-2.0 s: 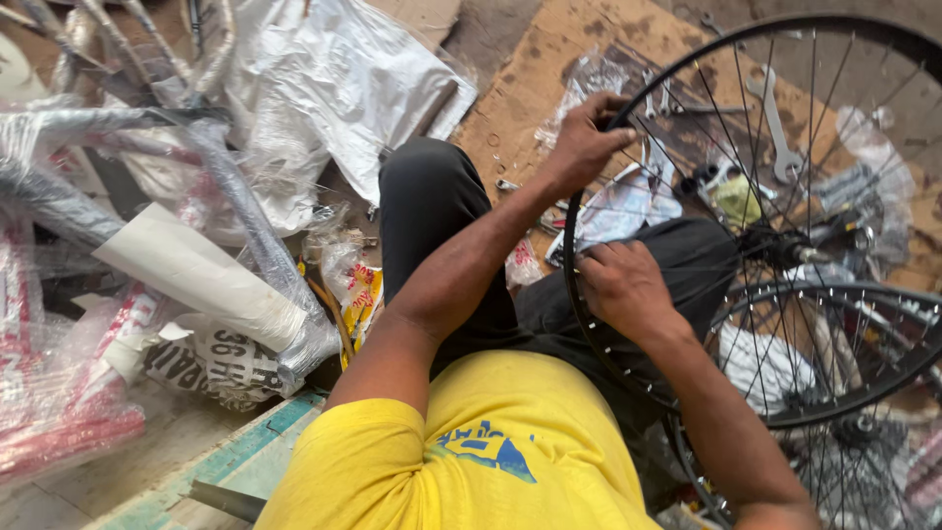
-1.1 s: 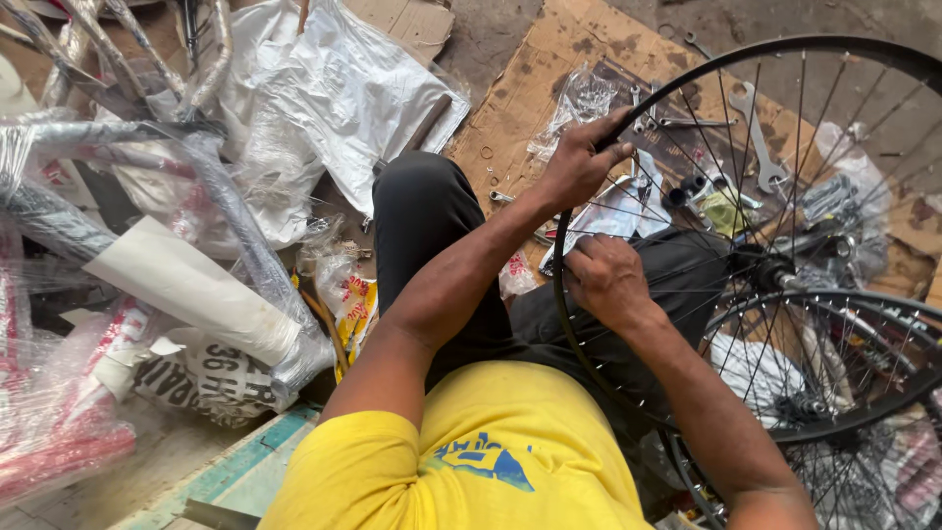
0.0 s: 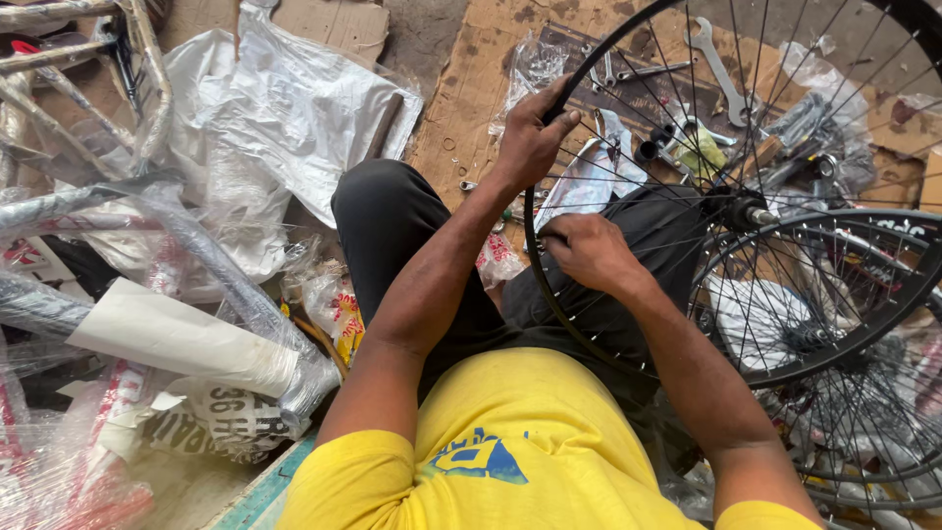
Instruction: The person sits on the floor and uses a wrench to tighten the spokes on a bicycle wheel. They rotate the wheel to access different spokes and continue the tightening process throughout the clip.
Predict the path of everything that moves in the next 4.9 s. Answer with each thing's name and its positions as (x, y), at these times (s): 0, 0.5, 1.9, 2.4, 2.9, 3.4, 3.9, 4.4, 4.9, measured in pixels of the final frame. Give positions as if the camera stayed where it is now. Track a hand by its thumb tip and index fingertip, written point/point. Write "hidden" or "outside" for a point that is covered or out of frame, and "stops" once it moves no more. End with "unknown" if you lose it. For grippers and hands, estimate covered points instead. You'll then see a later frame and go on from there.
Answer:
black spoked bicycle wheel: (734, 199) (730, 197) (738, 194) (717, 196) (739, 187) (768, 188) (785, 185) (769, 202) (745, 205)
small metal spoke wrench: (542, 240) (538, 239) hidden (562, 216) (561, 218) (567, 229) (561, 231) hidden hidden
right hand: (546, 240)/(544, 236) (542, 242)/(542, 235) (552, 235)/(555, 229) (561, 218)/(567, 210) (554, 210)/(564, 212) (557, 225)/(572, 223) (560, 231)/(564, 225) (564, 206)/(587, 171) (566, 204)/(572, 192)

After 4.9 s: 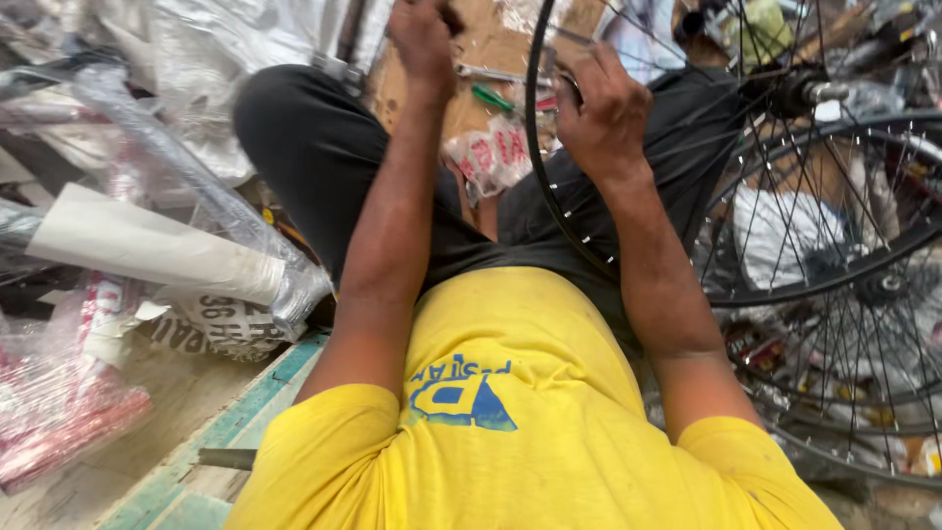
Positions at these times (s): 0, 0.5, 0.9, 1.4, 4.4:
black spoked bicycle wheel: (773, 85) (824, 80) (920, 56) (854, 47) (733, 101)
left hand: outside/(450, 19) (533, 94)/(536, 90) (586, 118)/(584, 111) outside/(544, 2) (537, 20)/(539, 30)
right hand: (562, 85)/(570, 69) (620, 89)/(629, 80) (650, 101)/(658, 81) (599, 89)/(600, 69) (561, 153)/(550, 137)

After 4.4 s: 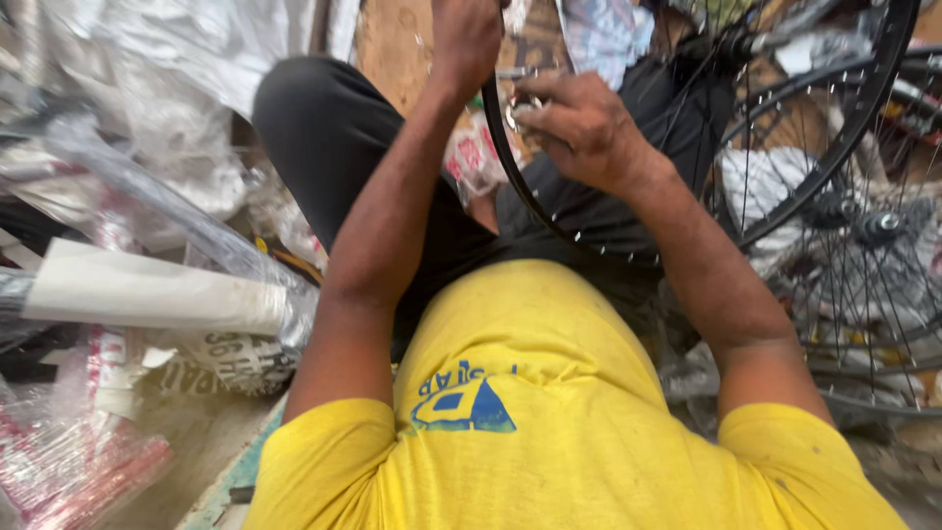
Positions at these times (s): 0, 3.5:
black spoked bicycle wheel: (709, 52) (748, 68)
left hand: outside/(497, 8) outside
right hand: (534, 133)/(520, 117) (523, 162)/(531, 126)

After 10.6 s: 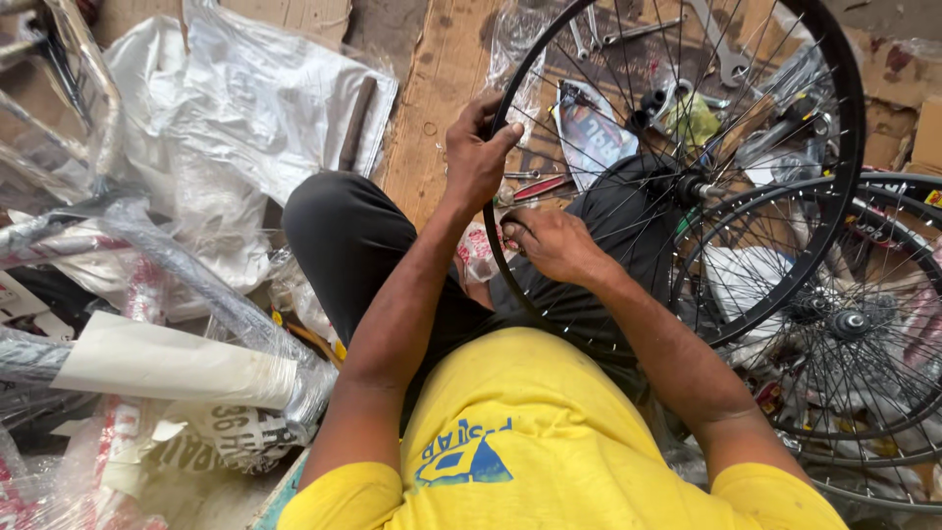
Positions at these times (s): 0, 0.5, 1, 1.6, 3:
left hand: (519, 127)/(508, 98) (517, 128)/(505, 98) (518, 124)/(505, 93) (510, 109)/(494, 77) (517, 108)/(508, 79)
right hand: (507, 227)/(508, 223) (511, 250)/(512, 228) (511, 250)/(504, 220) (515, 246)/(513, 221) (516, 237)/(526, 221)

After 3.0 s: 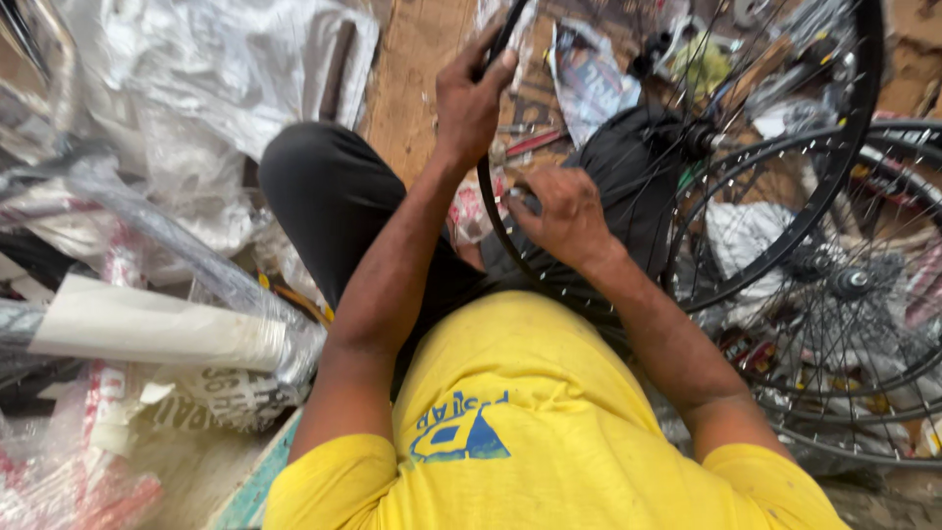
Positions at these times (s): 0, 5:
right hand: (510, 201)/(521, 184) (525, 178)/(525, 172)

